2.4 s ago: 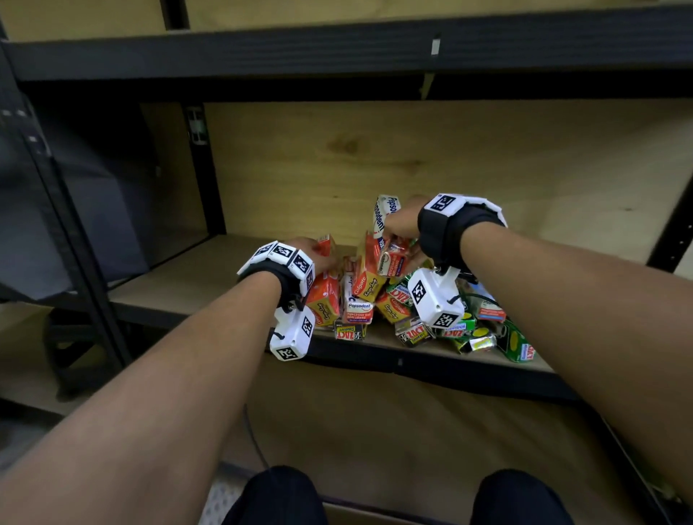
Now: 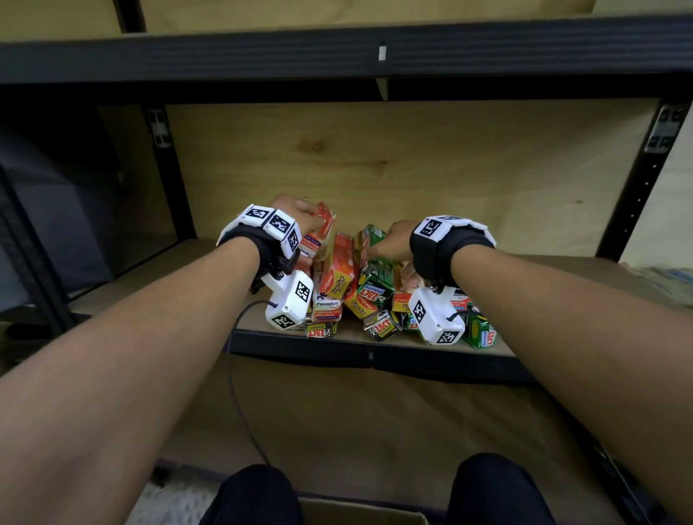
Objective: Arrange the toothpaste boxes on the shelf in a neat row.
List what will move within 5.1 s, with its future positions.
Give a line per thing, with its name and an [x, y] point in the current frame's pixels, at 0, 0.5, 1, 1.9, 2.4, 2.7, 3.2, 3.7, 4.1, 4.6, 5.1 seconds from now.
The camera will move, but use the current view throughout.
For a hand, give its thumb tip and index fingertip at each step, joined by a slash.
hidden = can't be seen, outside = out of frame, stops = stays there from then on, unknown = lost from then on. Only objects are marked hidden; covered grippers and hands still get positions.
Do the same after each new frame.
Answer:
green Zact toothpaste box: [375, 271] [364, 277] [364, 268] [430, 243] [543, 277] [551, 298] [537, 302] hidden hidden hidden [527, 310]
white and red Pepsodent box: hidden hidden hidden [531, 309] [531, 309] [531, 309] [531, 309] [524, 303] [503, 291] [497, 286] [433, 246]
red toothpaste box: [316, 232] [304, 260] [309, 262] [316, 257] [320, 253] [320, 253] [320, 253] [320, 253] [320, 253] hidden hidden
red and yellow Colgate box: [338, 267] [338, 267] [338, 267] [338, 267] [398, 299] [394, 302] [392, 306] [396, 303] [384, 298] [364, 281] [361, 277]
left hand: [323, 221]/[321, 213] [314, 242]/[314, 240] [311, 249]/[311, 245] [384, 243]/[388, 218] [428, 271]/[418, 256] [414, 287]/[403, 263] [411, 274]/[407, 259] [411, 288]/[394, 259] [398, 262]/[392, 242] [372, 241]/[366, 231] [366, 241]/[365, 221]
right hand: [355, 253]/[382, 248] [361, 262]/[373, 252] [356, 247]/[365, 242] [428, 235]/[428, 231] [536, 268]/[538, 269] [544, 286]/[547, 284] [540, 304]/[535, 299] [489, 296]/[509, 294] [484, 289]/[491, 291] [478, 288]/[484, 286] [417, 241]/[420, 240]

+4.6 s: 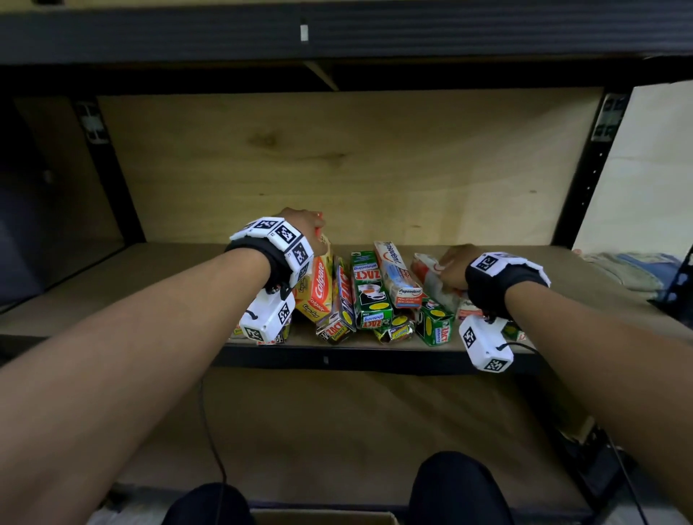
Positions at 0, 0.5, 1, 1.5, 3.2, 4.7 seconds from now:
green Zact toothpaste box: [369, 288] [369, 288] [369, 288] [369, 288] hidden [482, 269]
white and red Pepsodent box: [439, 284] [363, 246] [316, 269] [332, 283] [332, 283] hidden
white and blue Pepsodent box: [397, 275] [398, 276] [398, 277] [399, 278] [336, 266] [341, 250]
red and yellow Colgate box: [316, 281] [313, 278] [311, 283] [312, 282] [310, 290] [301, 257]
left hand: [322, 240]/[317, 228] [316, 239]/[316, 219] [315, 238]/[317, 229] [315, 236]/[314, 217] [316, 236]/[316, 236] [429, 276]/[451, 234]
right hand: [432, 283]/[440, 281] [368, 238]/[373, 236] [333, 262]/[343, 262] [382, 268]/[391, 264] [361, 250]/[350, 246] [509, 272]/[490, 263]

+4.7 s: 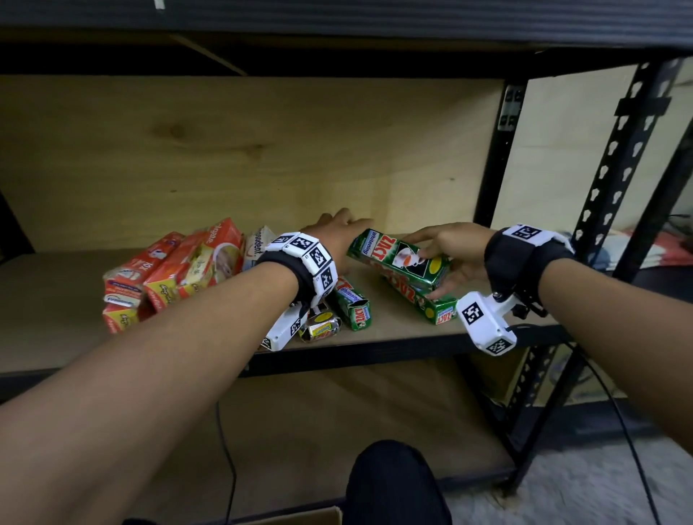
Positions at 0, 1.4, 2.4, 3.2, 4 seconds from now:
green Zact toothpaste box: [422, 299] [417, 288] [452, 236] [450, 286] [415, 283]
green Zact toothpaste box: [397, 258] [380, 243] [387, 253] [387, 261] [387, 262]
left hand: [350, 269]/[370, 224] [353, 268]/[346, 241] [359, 276]/[356, 249] [356, 281]/[356, 256] [358, 281]/[358, 254]
right hand: [422, 259]/[406, 251] [439, 280]/[424, 270] [457, 275]/[443, 264] [473, 292]/[451, 275] [452, 267]/[430, 253]

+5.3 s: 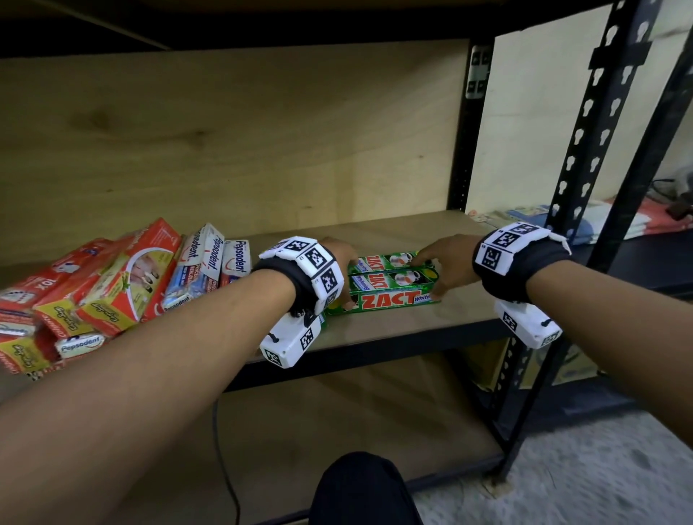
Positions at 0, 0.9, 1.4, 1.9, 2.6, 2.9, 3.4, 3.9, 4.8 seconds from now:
green Zact toothpaste box: [384, 262] [387, 264] [382, 251] [374, 250] [375, 259] stops
green Zact toothpaste box: [392, 289] [390, 290] [385, 275] [374, 276] [364, 284] [357, 290] stops
green Zact toothpaste box: [334, 310] [334, 310] [334, 310] [334, 310] [282, 284] [285, 284] [310, 261] [315, 233] [337, 256]
right hand: [428, 294]/[411, 259] [431, 293]/[413, 264] [423, 277]/[407, 254] [415, 272]/[413, 239] [286, 299]/[308, 271] [305, 288]/[309, 270] [330, 225]/[327, 213] [316, 254]/[335, 214] [386, 277]/[384, 240]

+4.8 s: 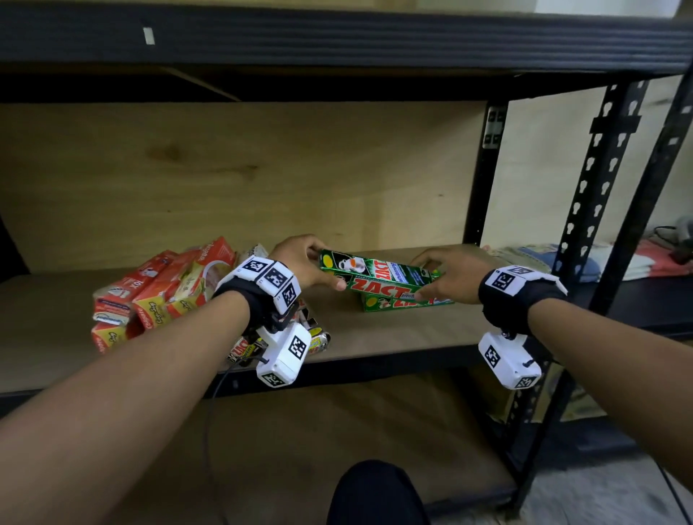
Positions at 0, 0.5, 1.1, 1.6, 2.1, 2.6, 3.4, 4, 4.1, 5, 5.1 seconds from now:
green Zact toothpaste box: [412, 278] [412, 278] [412, 278] [412, 278] [412, 278] [412, 273] [411, 278] [408, 280] [406, 280] [365, 290] [365, 290]
green Zact toothpaste box: [403, 302] [403, 302] [403, 302] [403, 302] [403, 302] [403, 302] [419, 283] [419, 289] [417, 289] [373, 303] [373, 303]
green Zact toothpaste box: [376, 275] [384, 248] [395, 285] [407, 252] [424, 305] [425, 311] [424, 314] [424, 315] [424, 315] [388, 316] [388, 316]
left hand: [350, 286]/[335, 257] [365, 237]/[352, 233] [395, 259]/[374, 227] [397, 310]/[385, 269] [391, 318]/[388, 287] [396, 320]/[390, 297] [396, 320]/[390, 299] [402, 322]/[392, 306] [402, 320]/[390, 306] [268, 247]/[264, 249] [241, 247]/[237, 249]
right hand: [415, 296]/[413, 265] [413, 296]/[432, 266] [400, 242]/[393, 216] [431, 231]/[428, 209] [464, 315]/[459, 289] [455, 284]/[440, 276] [408, 274]/[403, 265] [406, 280]/[404, 270] [405, 279]/[403, 270] [359, 261]/[344, 261] [338, 259]/[321, 262]

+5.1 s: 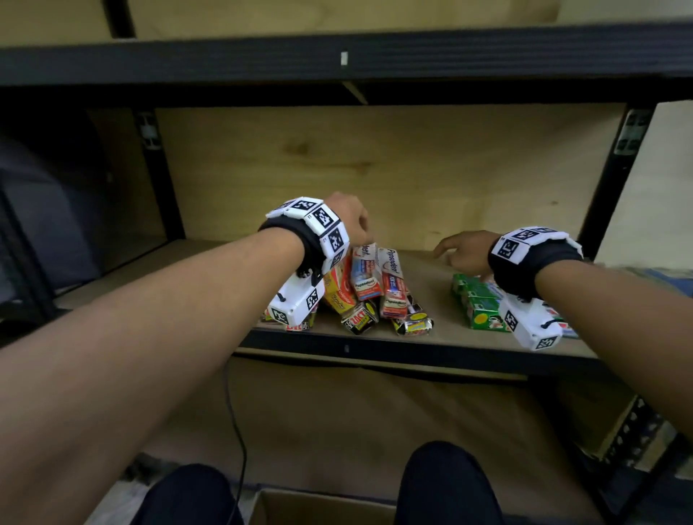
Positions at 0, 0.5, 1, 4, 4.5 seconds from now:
red toothpaste box: hidden hidden [276, 271] [245, 265] [245, 266]
red and yellow Colgate box: [300, 263] [300, 263] [301, 264] hidden [265, 293]
red and yellow Colgate box: [267, 294] [267, 294] [267, 294] [220, 293] [220, 296]
left hand: [372, 232]/[366, 234] [307, 248]/[298, 242] [294, 255]/[282, 247] [235, 274]/[216, 283] [237, 275]/[224, 279]
right hand: [453, 253]/[433, 254] [338, 242]/[346, 242] [292, 254]/[315, 253] unknown

